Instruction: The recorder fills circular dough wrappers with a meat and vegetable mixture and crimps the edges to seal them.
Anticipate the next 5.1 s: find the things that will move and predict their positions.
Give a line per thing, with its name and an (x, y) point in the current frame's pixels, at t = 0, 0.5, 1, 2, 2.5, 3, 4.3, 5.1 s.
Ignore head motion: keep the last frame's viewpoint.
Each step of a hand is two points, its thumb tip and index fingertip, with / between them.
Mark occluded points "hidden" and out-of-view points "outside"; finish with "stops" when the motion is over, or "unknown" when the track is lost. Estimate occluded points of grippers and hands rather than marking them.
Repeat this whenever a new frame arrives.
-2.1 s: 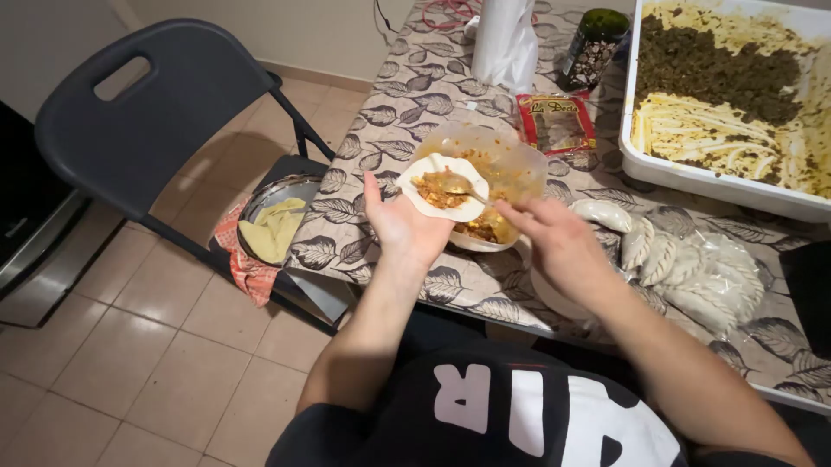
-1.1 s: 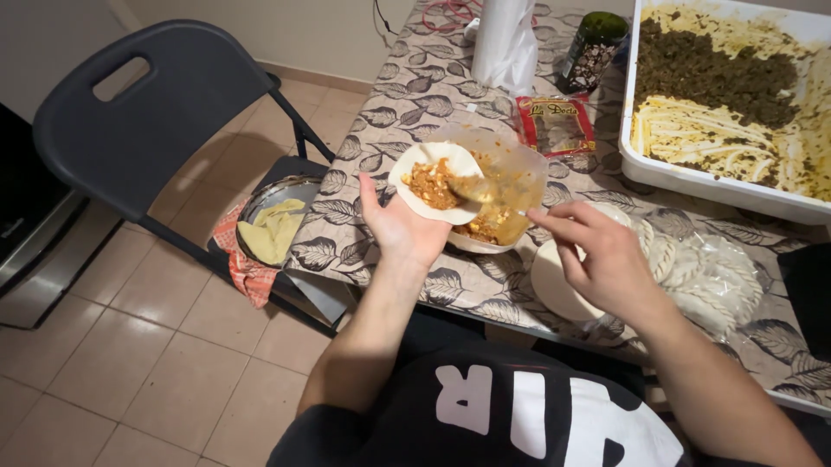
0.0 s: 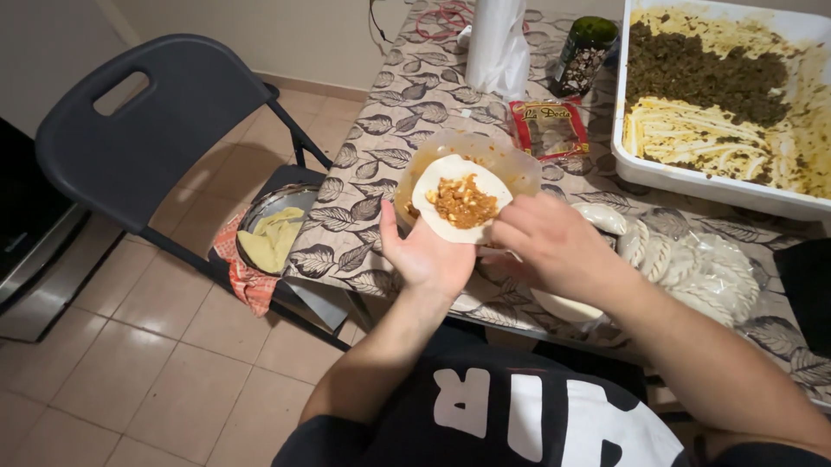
filled empanada dough wrapper: (461, 198) (466, 204) (453, 188) (472, 185) (470, 197) (471, 208) (612, 277) (571, 275)
left hand: (380, 202)/(435, 168) (379, 202)/(458, 171) (458, 205)/(450, 181) (466, 200)/(452, 184) (497, 206)/(467, 179) (502, 220)/(488, 197) (578, 290)/(579, 279) (550, 277)/(551, 267)
right hand: (491, 254)/(500, 239) (480, 256)/(482, 251) (464, 194)/(470, 178) (510, 203)/(527, 187) (518, 206)/(534, 201) (493, 216)/(502, 203) (645, 267)/(646, 268) (598, 273)/(600, 269)

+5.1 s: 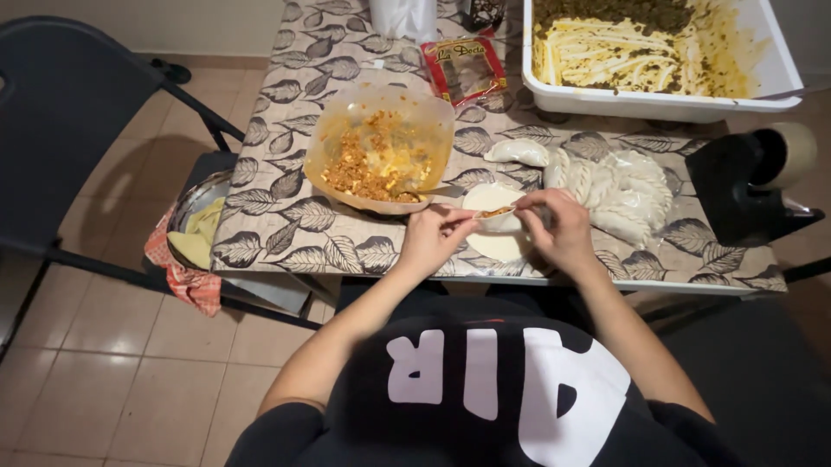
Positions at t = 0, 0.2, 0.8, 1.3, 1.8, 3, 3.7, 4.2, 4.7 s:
filled empanada dough wrapper: (495, 218) (495, 224) (498, 229) (497, 229) (502, 227) (505, 228) (505, 217) (510, 204) (504, 212)
left hand: (476, 224)/(476, 214) (481, 233)/(480, 214) (488, 235)/(486, 210) (482, 222)/(489, 208) (502, 223)/(503, 221) (474, 243)/(473, 209) (475, 246)/(479, 207) (509, 229)/(506, 178) (513, 223)/(510, 190)
right hand: (520, 211)/(520, 207) (516, 216)/(518, 212) (515, 221)/(514, 208) (511, 223)/(509, 209) (508, 228)/(505, 217) (512, 247)/(507, 211) (516, 232)/(512, 203) (521, 213)/(526, 181) (528, 210)/(526, 189)

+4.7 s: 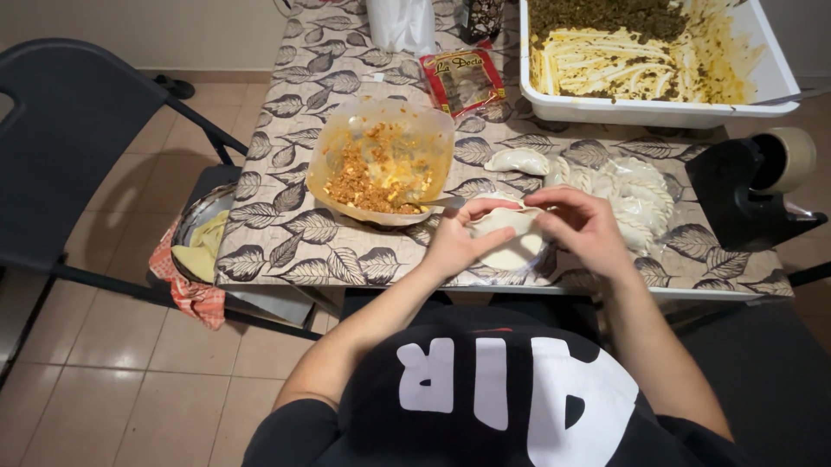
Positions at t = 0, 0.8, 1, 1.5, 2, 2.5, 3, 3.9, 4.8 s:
filled empanada dough wrapper: (508, 222) (505, 221) (505, 221) (506, 227) (503, 223) (515, 217) (516, 212) (510, 207) (536, 180)
left hand: (517, 233)/(514, 200) (513, 219)/(509, 209) (517, 217)/(513, 206) (513, 219)/(511, 212) (513, 215)/(506, 193) (517, 243)/(502, 203) (523, 218)/(514, 194) (505, 188)/(503, 184) (540, 211)/(513, 145)
right hand: (532, 219)/(529, 198) (518, 213)/(522, 206) (516, 210)/(520, 208) (517, 219)/(518, 213) (528, 213)/(530, 206) (542, 208)/(540, 198) (530, 214)/(533, 193) (541, 205)/(542, 196) (578, 196)/(579, 191)

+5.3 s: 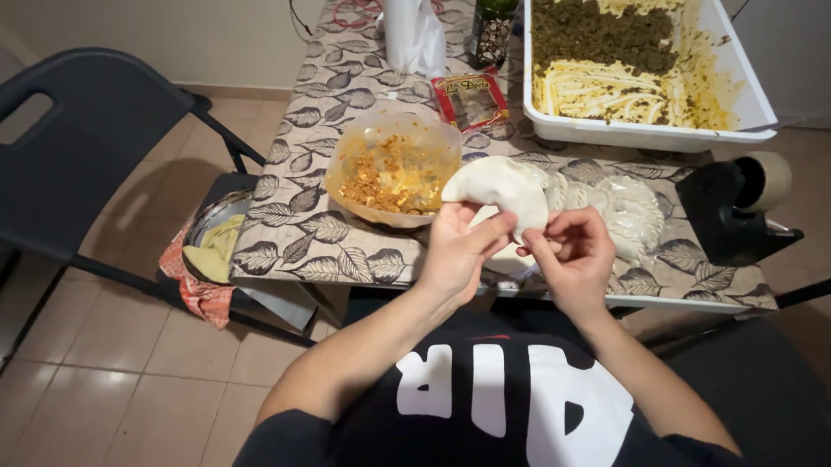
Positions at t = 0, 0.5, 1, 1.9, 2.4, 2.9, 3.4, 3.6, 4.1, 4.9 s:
filled empanada dough wrapper: (504, 188) (496, 193) (499, 198) (506, 212) (514, 223) (518, 229) (523, 222) (524, 226) (526, 236) (521, 250)
left hand: (514, 214)/(489, 188) (513, 221)/(484, 190) (514, 231)/(484, 199) (520, 261)/(496, 208) (521, 266)/(503, 214) (530, 277)/(507, 209) (516, 251)/(506, 202) (520, 262)/(508, 202) (523, 261)/(519, 210) (522, 293)/(522, 218)
right hand: (530, 230)/(554, 232) (517, 245)/(525, 239) (527, 248)/(548, 240) (542, 263)/(541, 249) (545, 262)/(558, 253) (542, 262)/(563, 250) (536, 260)/(543, 253) (544, 254)/(560, 245) (548, 264)/(553, 257) (545, 273)/(551, 264)

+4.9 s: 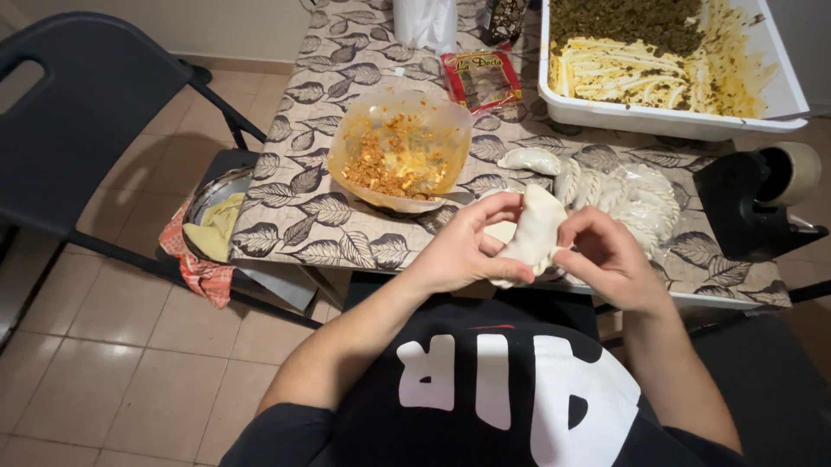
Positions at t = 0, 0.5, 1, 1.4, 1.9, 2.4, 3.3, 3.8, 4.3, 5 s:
filled empanada dough wrapper: (534, 233) (521, 230) (520, 241) (511, 253) (525, 243) (515, 254) (515, 250) (508, 264) (510, 266) (518, 251)
left hand: (534, 278)/(535, 199) (522, 233)/(529, 203) (526, 236)/(535, 219) (516, 230)/(542, 239) (527, 256)/(542, 215) (519, 252)/(535, 229) (522, 264)/(522, 236) (517, 262)/(521, 249) (520, 273)/(520, 254) (528, 269)/(529, 235)
right hand: (557, 258)/(564, 248) (546, 258)/(541, 224) (539, 240)/(559, 225) (549, 251)/(530, 230) (549, 239)/(562, 230) (541, 250)/(540, 243) (541, 242)/(556, 231) (544, 254)/(543, 245) (546, 263)/(537, 250) (558, 234)/(554, 217)

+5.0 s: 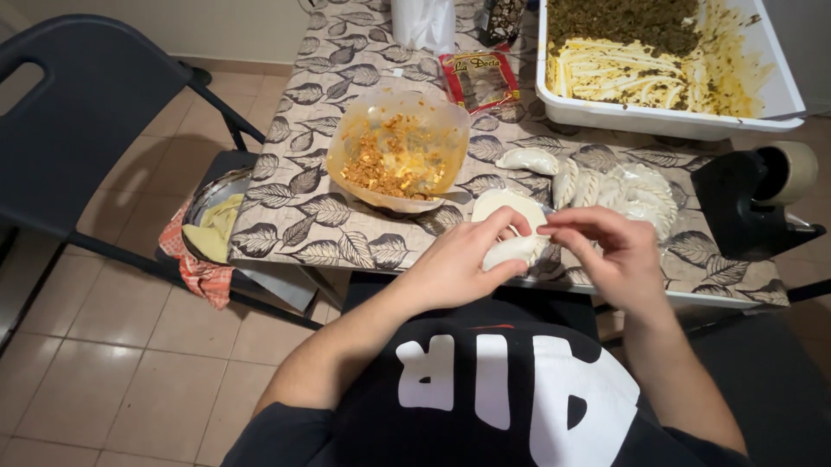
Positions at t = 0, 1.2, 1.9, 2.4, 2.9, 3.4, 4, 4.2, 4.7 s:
filled empanada dough wrapper: (514, 252) (564, 239) (513, 205) (518, 208) (518, 205) (522, 193) (531, 145) (518, 203) (554, 236)
clear plastic separator sheet: (508, 224) (508, 224) (508, 224) (517, 224) (521, 208) (524, 183) (528, 139) (514, 191) (549, 225)
left hand: (524, 270)/(525, 235) (560, 276)/(544, 214) (483, 257)/(489, 253) (479, 241)/(476, 238) (495, 209)/(492, 202) (504, 164)/(521, 170) (513, 191)/(514, 181) (523, 192)/(532, 196) (556, 259)/(540, 208)
right hand: (553, 234)/(550, 218) (563, 261)/(566, 218) (520, 220)/(530, 187) (530, 264)/(526, 260) (554, 199)/(551, 203) (529, 213)/(520, 192) (530, 167)/(535, 141) (514, 226)/(518, 194) (552, 261)/(549, 224)

